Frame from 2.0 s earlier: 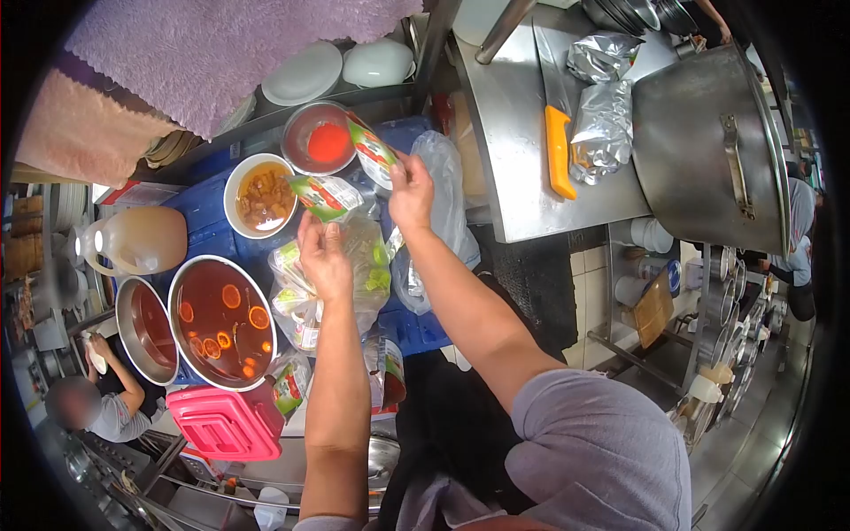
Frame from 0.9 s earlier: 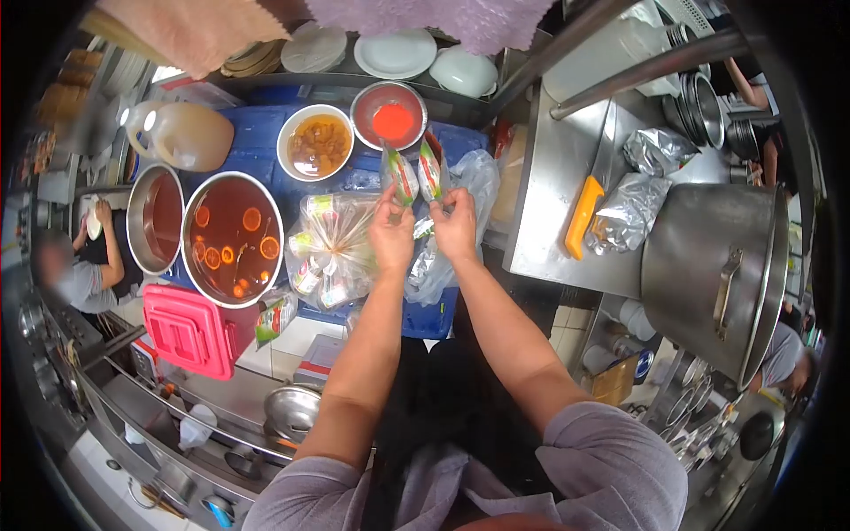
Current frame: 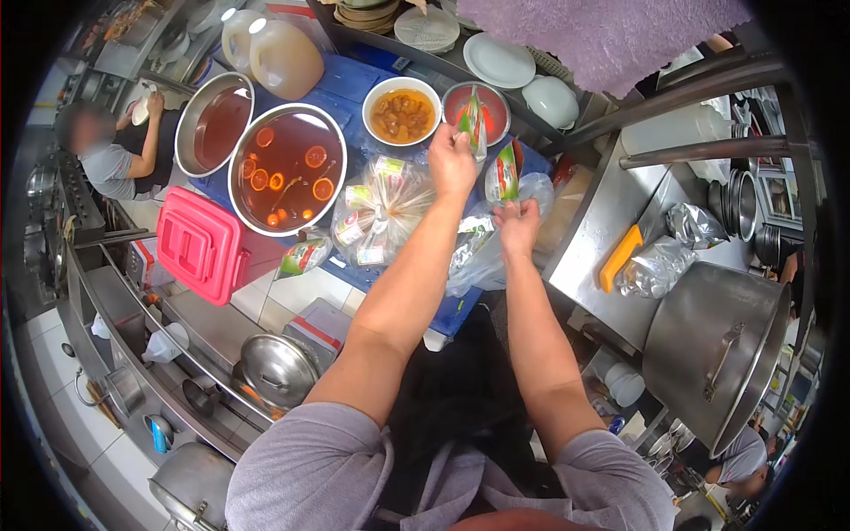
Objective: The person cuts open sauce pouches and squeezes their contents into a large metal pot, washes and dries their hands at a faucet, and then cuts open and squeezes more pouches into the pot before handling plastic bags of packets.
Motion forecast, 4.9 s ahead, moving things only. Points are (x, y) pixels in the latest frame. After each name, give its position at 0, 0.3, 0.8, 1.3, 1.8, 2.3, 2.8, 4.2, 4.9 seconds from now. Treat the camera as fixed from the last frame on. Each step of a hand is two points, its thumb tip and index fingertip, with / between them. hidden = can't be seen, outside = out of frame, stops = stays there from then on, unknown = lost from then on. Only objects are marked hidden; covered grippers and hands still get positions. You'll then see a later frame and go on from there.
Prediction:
green and silver sauce pouch: (503, 175) (505, 173) (504, 174) (503, 171) (505, 165) (635, 281) (720, 522) (777, 421) hidden
green and silver sauce pouch: (473, 127) (428, 83) (344, 58) (336, 58) stops
left hand: (460, 135)/(458, 142) (406, 76)/(405, 83) (332, 59)/(330, 63) (335, 72)/(320, 72) (325, 84)/(306, 68) (566, 330)/(597, 173) outside/(743, 485) unknown
right hand: (507, 201)/(512, 207) (509, 201)/(513, 208) (511, 202)/(514, 209) (510, 193)/(512, 205) (518, 186)/(520, 193) (664, 339)/(651, 365) unknown

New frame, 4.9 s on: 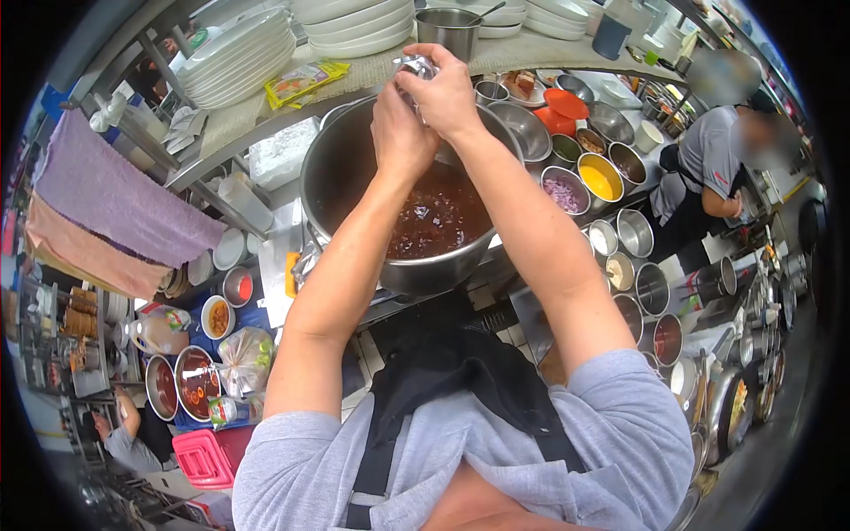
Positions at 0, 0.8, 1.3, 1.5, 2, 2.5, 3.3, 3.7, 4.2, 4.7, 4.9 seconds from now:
green and silver sauce pouch: (417, 74) (418, 96) (418, 111) (419, 96) (427, 144) (432, 139) (435, 108) (449, 120) (465, 135) (478, 115) (462, 117)
left hand: (437, 110)/(401, 80) (432, 107)/(414, 97) (434, 130)/(433, 115) (434, 105)/(422, 97) (444, 104)/(422, 74) (446, 117)/(426, 88) (458, 97)/(443, 69) (437, 109)/(427, 90) (465, 128)/(462, 116) (467, 115)/(468, 102) (447, 118)/(450, 109)
right hand: (395, 75)/(407, 55) (380, 65)/(411, 48) (386, 93)/(412, 82) (414, 57)/(439, 43) (426, 35)/(423, 51) (436, 56)/(431, 72) (443, 23)/(448, 56) (407, 53)/(420, 80) (484, 46)/(502, 70) (501, 65)/(512, 79) (489, 67)/(499, 78)

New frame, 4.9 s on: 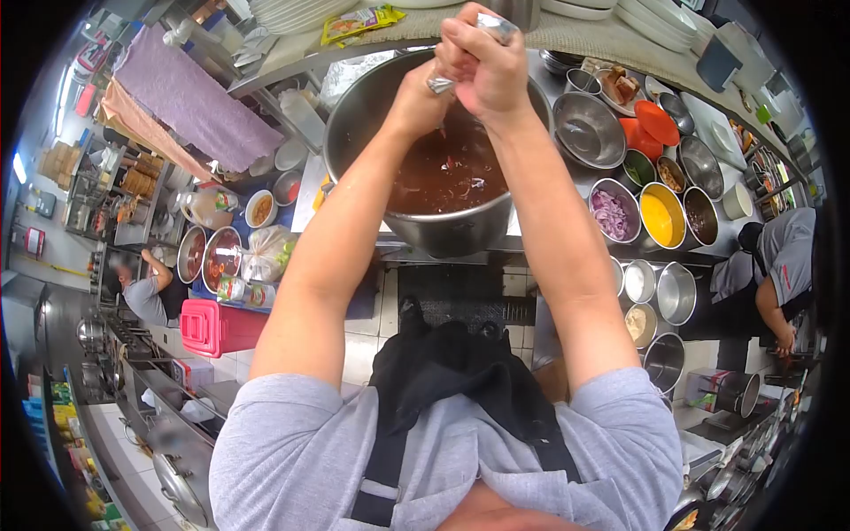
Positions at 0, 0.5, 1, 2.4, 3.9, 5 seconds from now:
green and silver sauce pouch: (452, 80) (456, 90) (430, 124) (299, 244) hidden hidden
green and silver sauce pouch: (259, 295) (259, 295) (259, 295) (259, 295) (253, 286) (437, 148)
translucent plastic bag of empty pouches: hidden hidden (254, 277) (305, 239) (311, 255) (311, 255)
left hand: (460, 81)/(466, 73) (465, 102)/(466, 80) (405, 113)/(361, 63) (284, 274)/(274, 264) (258, 294)/(246, 279) (419, 137)/(466, 117)
right hand: (448, 24)/(469, 38) (443, 44)/(456, 46) (450, 67)/(455, 72) (302, 262)/(296, 259) (265, 293)/(265, 271) (466, 177)/(513, 135)

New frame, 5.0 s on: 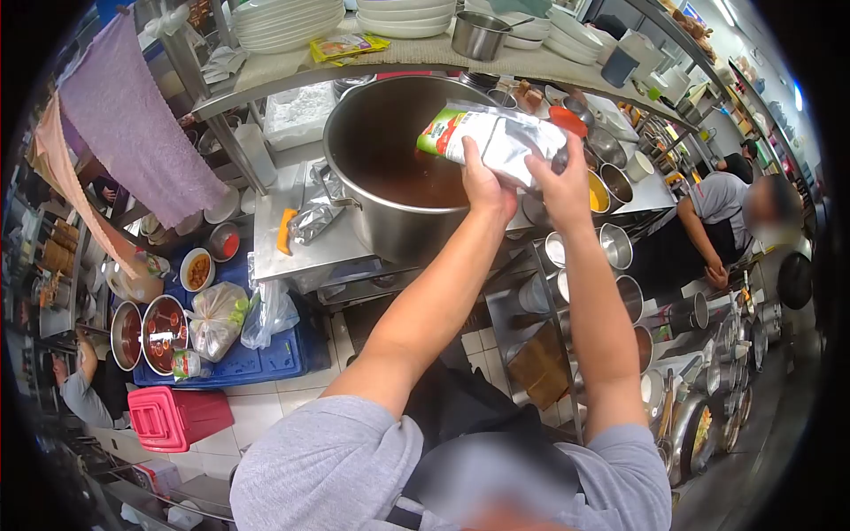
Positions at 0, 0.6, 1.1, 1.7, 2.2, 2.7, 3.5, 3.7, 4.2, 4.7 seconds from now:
green and silver sauce pouch: (494, 141) (450, 101) (432, 80) (442, 76) (451, 95) (450, 97) (448, 99) (449, 95) (454, 84) (460, 80)
left hand: (460, 138)/(489, 123) (446, 120)/(449, 124) (451, 118)/(416, 64) (454, 95)/(436, 68) (474, 106)/(448, 81) (459, 89)/(440, 75) (455, 94)/(452, 73) (457, 105)/(447, 91) (463, 86)/(462, 76) (477, 88)/(466, 68)
right hand: (529, 157)/(549, 130) (472, 92)/(475, 67) (446, 78)/(434, 56) (433, 51)/(442, 48) (449, 40)/(448, 61) (446, 46)/(470, 39) (462, 45)/(462, 55) (453, 48)/(462, 46) (464, 6)/(457, 22) (479, 28)/(481, 28)

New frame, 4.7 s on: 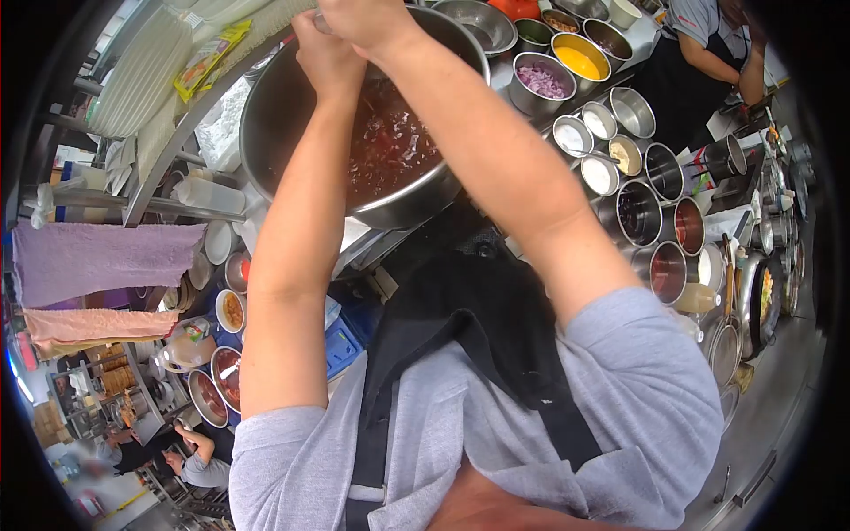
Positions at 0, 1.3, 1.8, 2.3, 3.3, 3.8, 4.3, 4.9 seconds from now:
green and silver sauce pouch: (327, 27) (342, 29) (389, 58) (217, 365) (285, 328) (273, 333) hidden hidden
green and silver sauce pouch: (265, 399) (265, 399) (265, 399) (265, 399) (265, 399) (264, 398) (268, 410) (428, 326)
left hand: (369, 13)/outside (316, 75)/(285, 49) (196, 265)/(176, 259) (296, 348)/(298, 345) (254, 414)/(243, 418) (256, 404)/(256, 405) (261, 417)/(260, 415) (361, 340)/(377, 345)
right hand: outside outside outside/(407, 7) (228, 378)/(221, 375) (293, 340)/(287, 335) (277, 346)/(273, 341) (304, 378)/(308, 376) (533, 264)/(456, 234)

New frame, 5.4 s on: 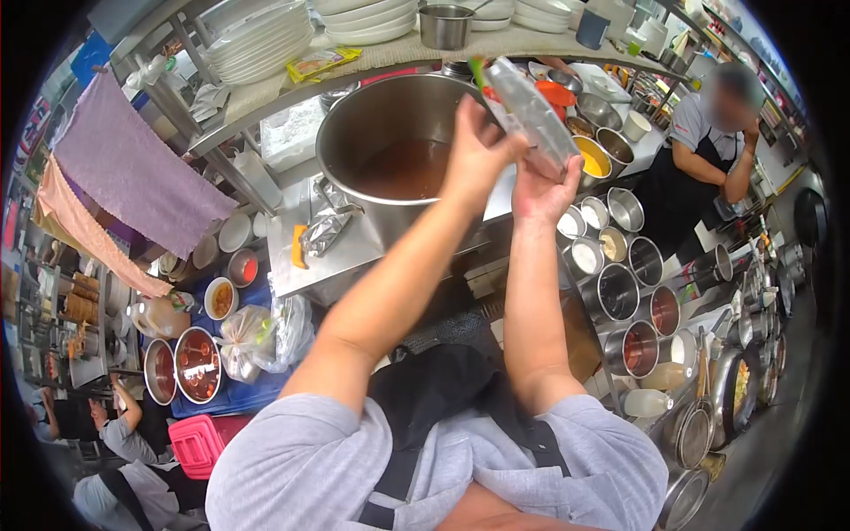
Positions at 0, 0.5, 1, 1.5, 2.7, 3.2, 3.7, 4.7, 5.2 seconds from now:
green and silver sauce pouch: (526, 113) (475, 125) (448, 91) (412, 89) (416, 85) (418, 76) (425, 79) (417, 88) (422, 105)
left hand: (527, 134)/(473, 98) (457, 107)/(466, 113) (423, 96)/(447, 123) (432, 110)/(388, 65) (429, 105)/(419, 81) (427, 93)/(407, 79) (436, 91)/(423, 84) (434, 89)/(415, 79) (436, 98)/(430, 85)
right hand: (585, 159)/(565, 137) (499, 112)/(531, 105) (458, 67)/(479, 50) (412, 78)/(406, 59) (400, 60)/(407, 61) (401, 50)/(423, 34) (414, 45)/(426, 36) (406, 45)/(427, 34) (393, 43)/(406, 39)

